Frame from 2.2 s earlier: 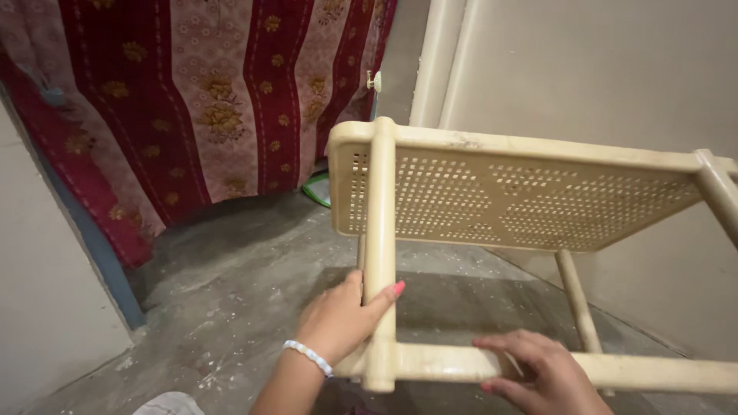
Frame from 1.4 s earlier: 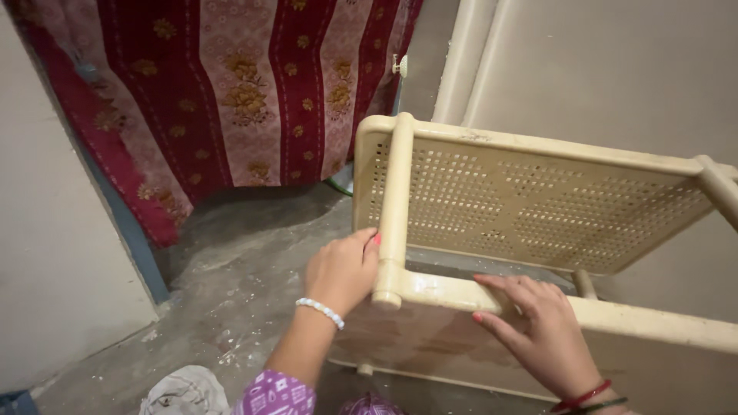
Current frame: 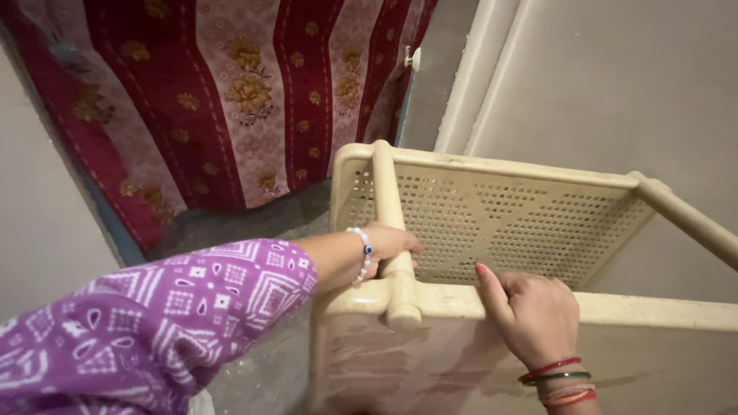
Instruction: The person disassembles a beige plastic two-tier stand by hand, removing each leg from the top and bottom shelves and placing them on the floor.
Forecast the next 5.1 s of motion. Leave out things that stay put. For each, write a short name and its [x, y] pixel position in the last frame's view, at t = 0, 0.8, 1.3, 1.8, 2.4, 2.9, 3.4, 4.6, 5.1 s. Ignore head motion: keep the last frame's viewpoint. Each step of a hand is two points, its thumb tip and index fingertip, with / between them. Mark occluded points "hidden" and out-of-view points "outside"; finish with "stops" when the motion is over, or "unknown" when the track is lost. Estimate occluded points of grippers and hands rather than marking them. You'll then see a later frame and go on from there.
beige plastic two-tier stand: [507, 286] [498, 297] [522, 306] [526, 295] [535, 277] [530, 285] [501, 277] [537, 281] [527, 279]
beige plastic tube leg: [694, 224] [676, 226] outside outside outside outside [730, 277] outside outside
left hand: [422, 249]/[414, 245] [369, 325]/[341, 293] [321, 273]/[308, 259] [629, 315]/[593, 288] [611, 286]/[584, 288] outside/[708, 344] outside/[710, 346] outside outside
right hand: [480, 271]/[492, 296] [470, 286]/[479, 297] [595, 336]/[614, 304] [619, 334]/[618, 292] [680, 336]/[674, 317] outside/[723, 307] [718, 305]/[729, 315] [727, 313]/[734, 323] [731, 312]/[729, 319]

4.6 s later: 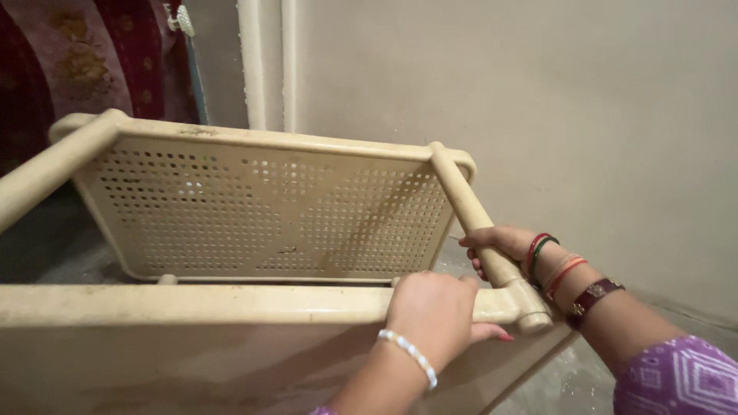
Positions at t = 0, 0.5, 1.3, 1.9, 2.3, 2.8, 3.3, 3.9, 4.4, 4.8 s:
beige plastic two-tier stand: [277, 265] [268, 265] [276, 225] [285, 225] [269, 236] [281, 241] [303, 200] [297, 232] [293, 226] [305, 223]
beige plastic tube leg: [474, 219] [474, 221] [463, 205] [461, 211] [462, 209] [471, 216] [475, 231] [475, 235] [475, 239] [484, 246]
left hand: [510, 338]/[464, 299] [508, 340]/[461, 303] [450, 273]/[529, 239] [479, 286]/[495, 272] [481, 279]/[502, 267] [491, 299]/[509, 283] [476, 322]/[518, 319] [488, 318]/[513, 308] [468, 308]/[453, 261] [481, 407]/[476, 403]
right hand: [461, 243]/[470, 250] [462, 242]/[468, 247] [525, 240]/[521, 274] [536, 255]/[527, 286] [535, 251]/[526, 280] [553, 276]/[534, 298] [554, 328]/[541, 340] [566, 324]/[541, 341] [525, 305]/[518, 319] [476, 255]/[462, 263]

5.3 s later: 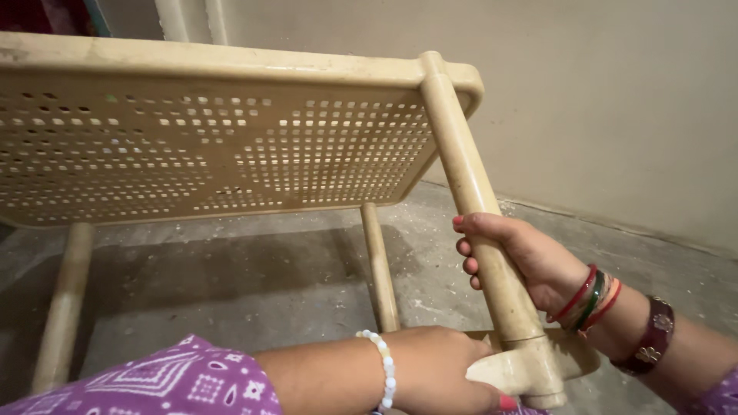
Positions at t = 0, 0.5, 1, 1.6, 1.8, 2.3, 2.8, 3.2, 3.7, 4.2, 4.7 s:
beige plastic two-tier stand: [225, 198] [221, 203] [222, 205] [218, 210] [217, 212] [212, 215] [217, 214] [221, 205] [223, 205] [220, 212] [212, 216]
beige plastic tube leg: [477, 205] [480, 206] [480, 205] [476, 191] [479, 197] [479, 189] stops
left hand: [508, 409]/[495, 382] outside/[487, 390] outside/[490, 375] [490, 395]/[477, 360] [493, 410]/[487, 362] [499, 389]/[493, 351] [509, 379]/[493, 345] [497, 387]/[483, 355] [504, 393]/[494, 347] [488, 393]/[485, 348] [503, 380]/[494, 333]
right hand: [461, 222]/[461, 231] [478, 213]/[459, 233] [467, 228]/[464, 236] [471, 205]/[461, 218] [471, 233]/[465, 234] [467, 221]/[466, 227] [471, 217]/[476, 219] [478, 227]/[467, 229] [474, 230]/[483, 232] [466, 232]/[462, 234] [467, 220]/[476, 219]

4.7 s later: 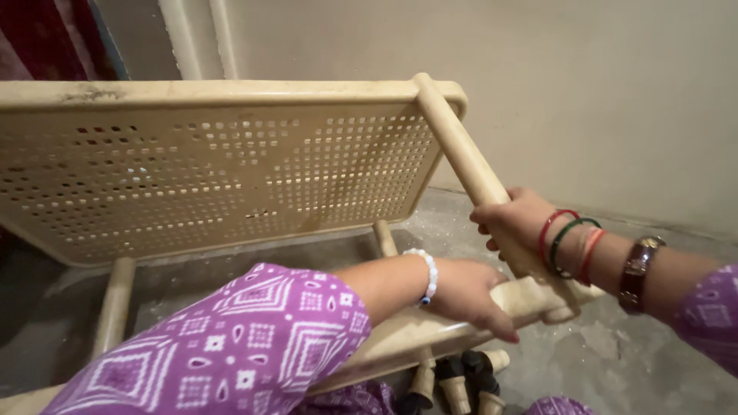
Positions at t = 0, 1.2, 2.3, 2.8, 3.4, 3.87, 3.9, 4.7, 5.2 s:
beige plastic two-tier stand: [254, 221] [264, 216] [282, 202] [283, 208] [284, 212] [274, 212] [274, 212] [270, 215] [276, 207]
left hand: [511, 344]/[504, 311] [502, 345]/[481, 306] stops
right hand: [472, 212]/[481, 213] [494, 222]/[470, 227] [480, 211]/[473, 215] [472, 218]/[480, 219] [479, 210]/[482, 215] [475, 211]/[482, 215] [476, 212]/[481, 216] [479, 212]/[480, 216] [474, 201]/[477, 208]

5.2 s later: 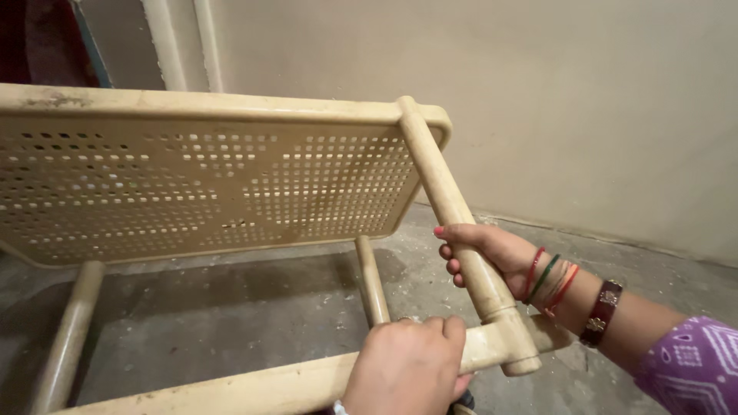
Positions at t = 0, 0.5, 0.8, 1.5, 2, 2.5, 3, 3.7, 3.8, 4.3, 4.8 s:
beige plastic tube leg: [452, 210] [456, 216] [455, 221] [461, 217] [447, 209] [453, 215] [444, 219] [446, 229] [448, 233] [449, 230] [450, 227]
left hand: [465, 389]/[441, 347] [466, 389]/[443, 352] [494, 396]/[449, 321] [567, 274]/[568, 259] [520, 270]/[474, 273] [487, 174]/[418, 149] [486, 241]/[476, 249] [444, 193]/[445, 218] [469, 208]/[466, 232] [478, 227]/[469, 244] [479, 215]/[477, 231]
right hand: [440, 233]/[444, 239] [443, 229]/[451, 246] [496, 258]/[488, 278] [538, 296]/[524, 302] [535, 301]/[522, 312] [536, 305]/[521, 320] [527, 319]/[515, 333] [516, 329]/[512, 347] [515, 329]/[512, 348] [516, 334]/[514, 355] [527, 324]/[519, 346]

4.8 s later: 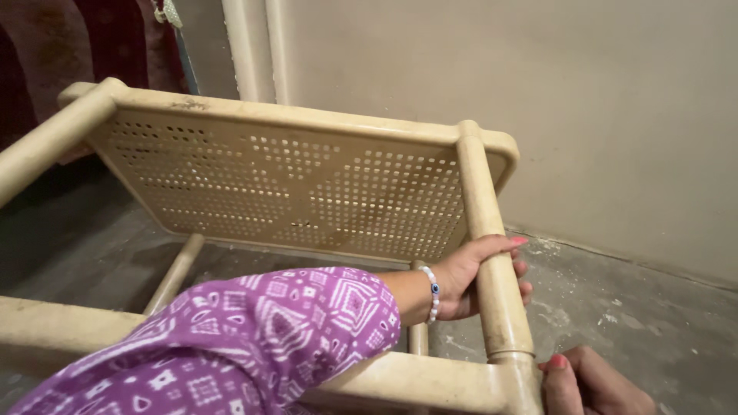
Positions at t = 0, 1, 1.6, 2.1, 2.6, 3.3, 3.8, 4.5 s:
beige plastic two-tier stand: [294, 233] [283, 245] [278, 236] [280, 239] [285, 242] [306, 191] [292, 233] [287, 210]
left hand: [520, 235]/[518, 251] [529, 243]/[525, 255] [543, 248]/[469, 205] [530, 257]/[475, 207] [531, 258]/[487, 215] [462, 296]/[584, 313] [495, 305]/[517, 296] [473, 328]/[570, 326]
right hand: [562, 354]/[551, 375] [567, 341]/[559, 356] [565, 346]/[555, 360] [566, 346]/[558, 361] [569, 348]/[556, 362] [575, 345]/[560, 363] [575, 350]/[561, 365] [571, 343]/[561, 354]

